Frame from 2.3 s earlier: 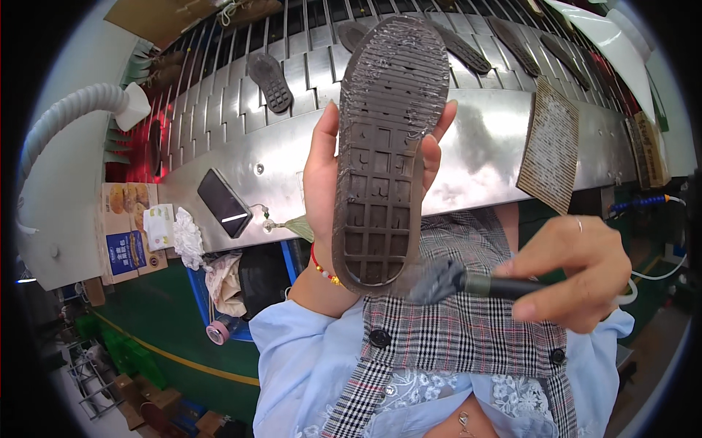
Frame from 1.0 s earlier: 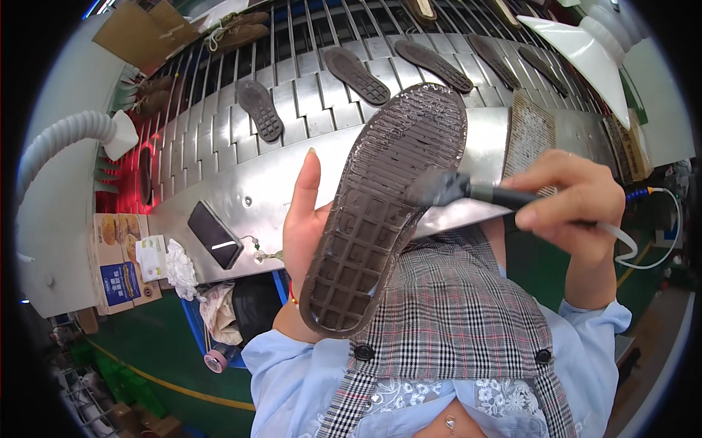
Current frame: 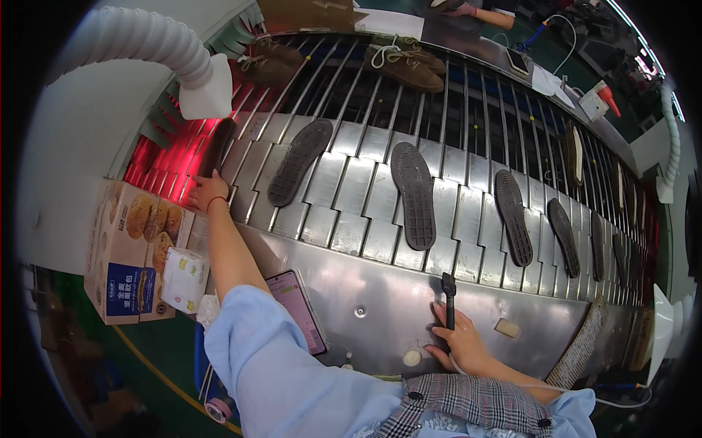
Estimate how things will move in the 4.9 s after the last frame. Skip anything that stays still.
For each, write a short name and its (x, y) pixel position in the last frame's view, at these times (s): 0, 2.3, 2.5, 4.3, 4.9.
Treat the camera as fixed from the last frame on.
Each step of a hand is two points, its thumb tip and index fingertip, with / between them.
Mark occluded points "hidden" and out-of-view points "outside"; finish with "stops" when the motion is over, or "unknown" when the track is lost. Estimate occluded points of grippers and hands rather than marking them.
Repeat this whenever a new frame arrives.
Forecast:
black glue brush with hose: (450, 301) outside outside (535, 432) outside
dark brown shoe sole: (217, 149) (551, 415) (548, 417) (503, 391) (488, 399)
left hand: (214, 173)/(191, 177) (526, 394)/(573, 368) (531, 386)/(571, 374) (496, 404)/(521, 376) (482, 425)/(524, 389)
right hand: (430, 348)/(434, 328) outside outside outside/(553, 424) outside

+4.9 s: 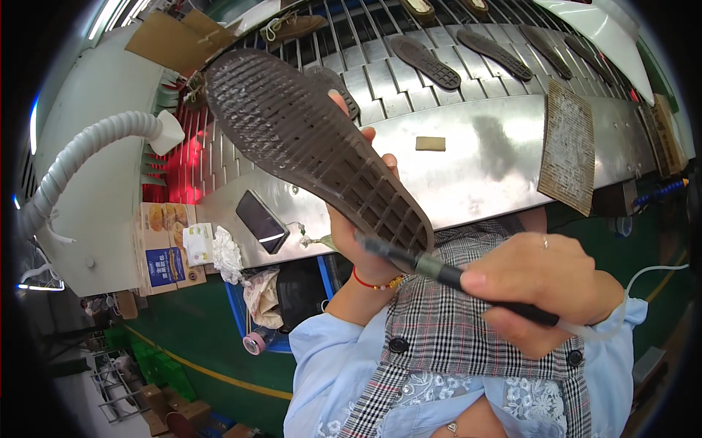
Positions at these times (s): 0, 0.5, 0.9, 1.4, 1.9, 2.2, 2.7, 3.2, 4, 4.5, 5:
black glue brush with hose: (437, 269) (441, 277) (455, 276) (472, 271) (510, 270) (523, 216) (412, 121) (363, 125) (375, 115) (401, 99) (428, 109)
dark brown shoe sole: (316, 153) (315, 154) (365, 158) (404, 173) (422, 190) (418, 192) (238, 124) (233, 136) stops
left hand: (315, 178)/(329, 120) (304, 163)/(316, 125) (324, 144)/(359, 114) (351, 146)/(415, 135) (349, 161)/(429, 150) (339, 167)/(423, 154) (193, 133)/(227, 109) (216, 177)/(203, 181) (212, 185)/(203, 186) (181, 181)/(176, 196) (163, 197)/(164, 207)
right hand: (485, 305)/(469, 274) (487, 318)/(468, 297) (503, 315)/(480, 303) (528, 306)/(510, 308) (563, 282)/(549, 280) (578, 257)/(562, 240) (434, 156)/(418, 146) (368, 166)/(351, 144) (377, 142)/(358, 124) (405, 122)/(388, 110) (431, 124)/(423, 104)

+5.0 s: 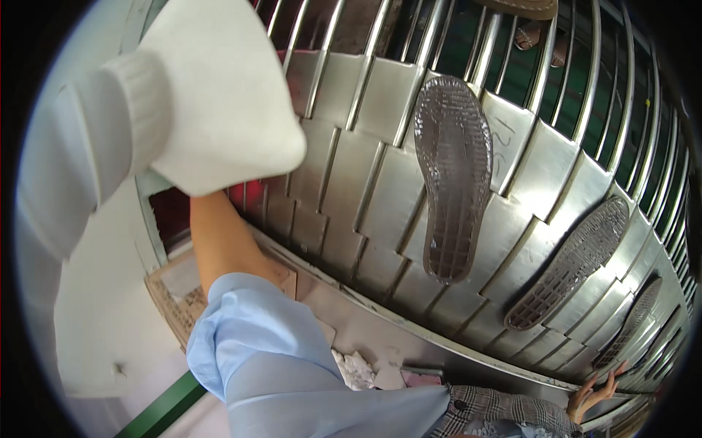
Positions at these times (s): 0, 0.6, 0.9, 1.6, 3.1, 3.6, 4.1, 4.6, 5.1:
black glue brush with hose: (610, 374) (615, 382) (614, 385) (613, 394) outside outside hidden hidden hidden
dark brown shoe sole: hidden hidden hidden (300, 292) (534, 374) (520, 383) outside hidden hidden
dark brown shoe sole: hidden hidden hidden (429, 316) (577, 391) (556, 401) stops
left hand: (199, 120)/(200, 132) (191, 113)/(194, 117) (193, 111)/(197, 111) (295, 333)/(313, 309) (525, 387)/(512, 374) (508, 397)/(506, 379) outside unknown
right hand: (599, 378)/(613, 372) (596, 388)/(610, 381) (589, 383)/(603, 376) (583, 399)/(596, 404) outside outside unknown

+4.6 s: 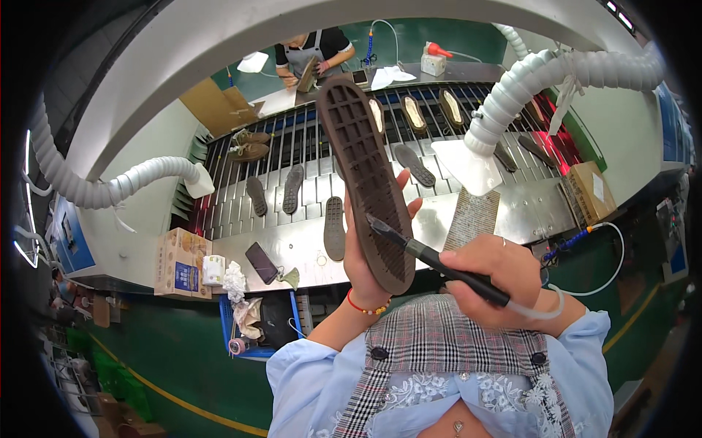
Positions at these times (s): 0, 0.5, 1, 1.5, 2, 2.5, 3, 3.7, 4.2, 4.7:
black glue brush with hose: (419, 251) (391, 285) (373, 260) (383, 290) (416, 246) (402, 231) (412, 226) (339, 268) (341, 303) (357, 304)
dark brown shoe sole: (367, 184) (320, 188) (322, 195) (347, 218) (363, 235) (340, 228) (387, 241) (301, 203) (256, 215) (275, 216)
left hand: (348, 208)/(359, 168) (304, 213)/(314, 169) (285, 200)/(317, 162) (303, 207)/(348, 193) (312, 220)/(360, 212) (331, 221)/(363, 207) (373, 230)/(401, 220) (297, 221)/(316, 179) (241, 234)/(264, 180) (245, 224)/(254, 196)
right hand: (452, 280)/(448, 252) (425, 299)/(416, 273) (413, 294)/(391, 279) (429, 292)/(411, 288) (460, 283)/(449, 271) (450, 215)/(427, 216) (457, 215)/(435, 217) (373, 306)/(361, 283) (380, 321)/(366, 300) (389, 327)/(373, 311)

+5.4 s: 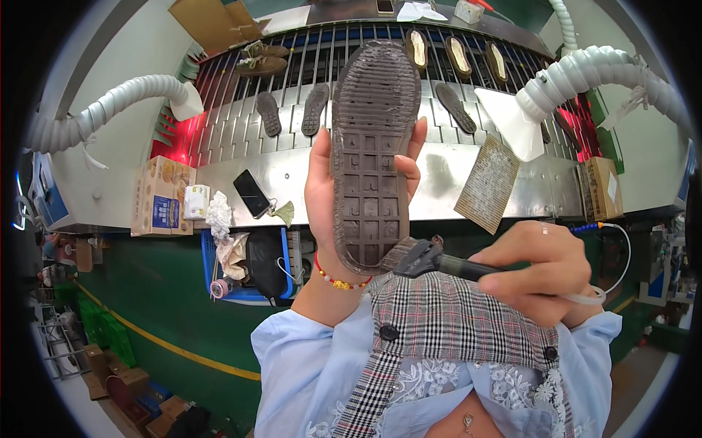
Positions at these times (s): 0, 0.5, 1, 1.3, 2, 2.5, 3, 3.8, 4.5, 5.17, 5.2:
black glue brush with hose: (452, 265) (455, 255) (464, 249) (471, 188) (431, 187) (447, 216) (449, 183) (467, 202) (447, 161) (360, 211) (355, 225)
dark brown shoe sole: (373, 155) (405, 170) (410, 167) (405, 160) (371, 150) (382, 146) (362, 155) (232, 130) stops
dark brown shoe sole: (337, 156) (337, 156) (337, 156) (337, 156) (337, 156) (337, 156) (337, 156) (337, 156) (367, 141) (306, 136) (302, 135)
left hand: (325, 131)/(370, 96) (347, 136)/(428, 128) (328, 145)/(414, 141) (318, 147)/(406, 145) (330, 157)/(388, 154) (333, 154)/(401, 156) (316, 162)/(387, 166) (261, 154)/(263, 163) (328, 138)/(367, 123) (277, 169)/(286, 125) (272, 170)/(278, 126)
right hand: (488, 303)/(482, 299) (513, 283)/(500, 272) (516, 267)/(505, 250) (523, 232)/(509, 215) (474, 205)/(461, 189) (490, 232)/(479, 218) (488, 210)/(476, 197) (493, 211)/(483, 200) (496, 152)/(467, 151) (394, 270)/(380, 239) (391, 276)/(375, 247)

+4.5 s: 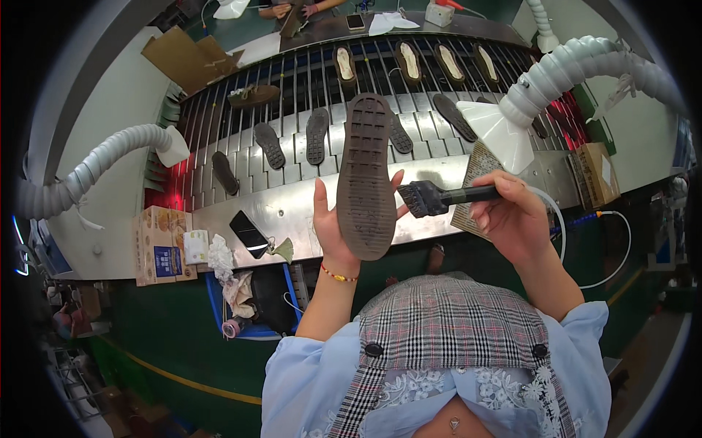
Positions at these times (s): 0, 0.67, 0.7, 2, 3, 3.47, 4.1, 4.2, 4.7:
black glue brush with hose: (455, 196) (384, 276) (380, 289) (393, 289) (444, 289) (397, 239) (389, 293) (388, 293) (402, 339)
dark brown shoe sole: (366, 177) (308, 189) (303, 188) (353, 223) (374, 246) (344, 221) (324, 220) (319, 218) (297, 214)
left hand: (327, 181)/(365, 160) (285, 232)/(284, 180) (279, 233)/(276, 182) (307, 204)/(364, 179) (311, 223)/(374, 212) (335, 227)/(369, 202) (312, 238)/(344, 192) (307, 236)/(335, 188) (270, 226)/(291, 177)
right hand: (503, 180)/(474, 183) (423, 323)/(411, 307) (420, 328)/(406, 313) (449, 334)/(431, 325) (505, 304)/(490, 288) (450, 249)/(431, 228) (438, 311)/(423, 287) (435, 323)/(422, 302) (452, 343)/(436, 332)

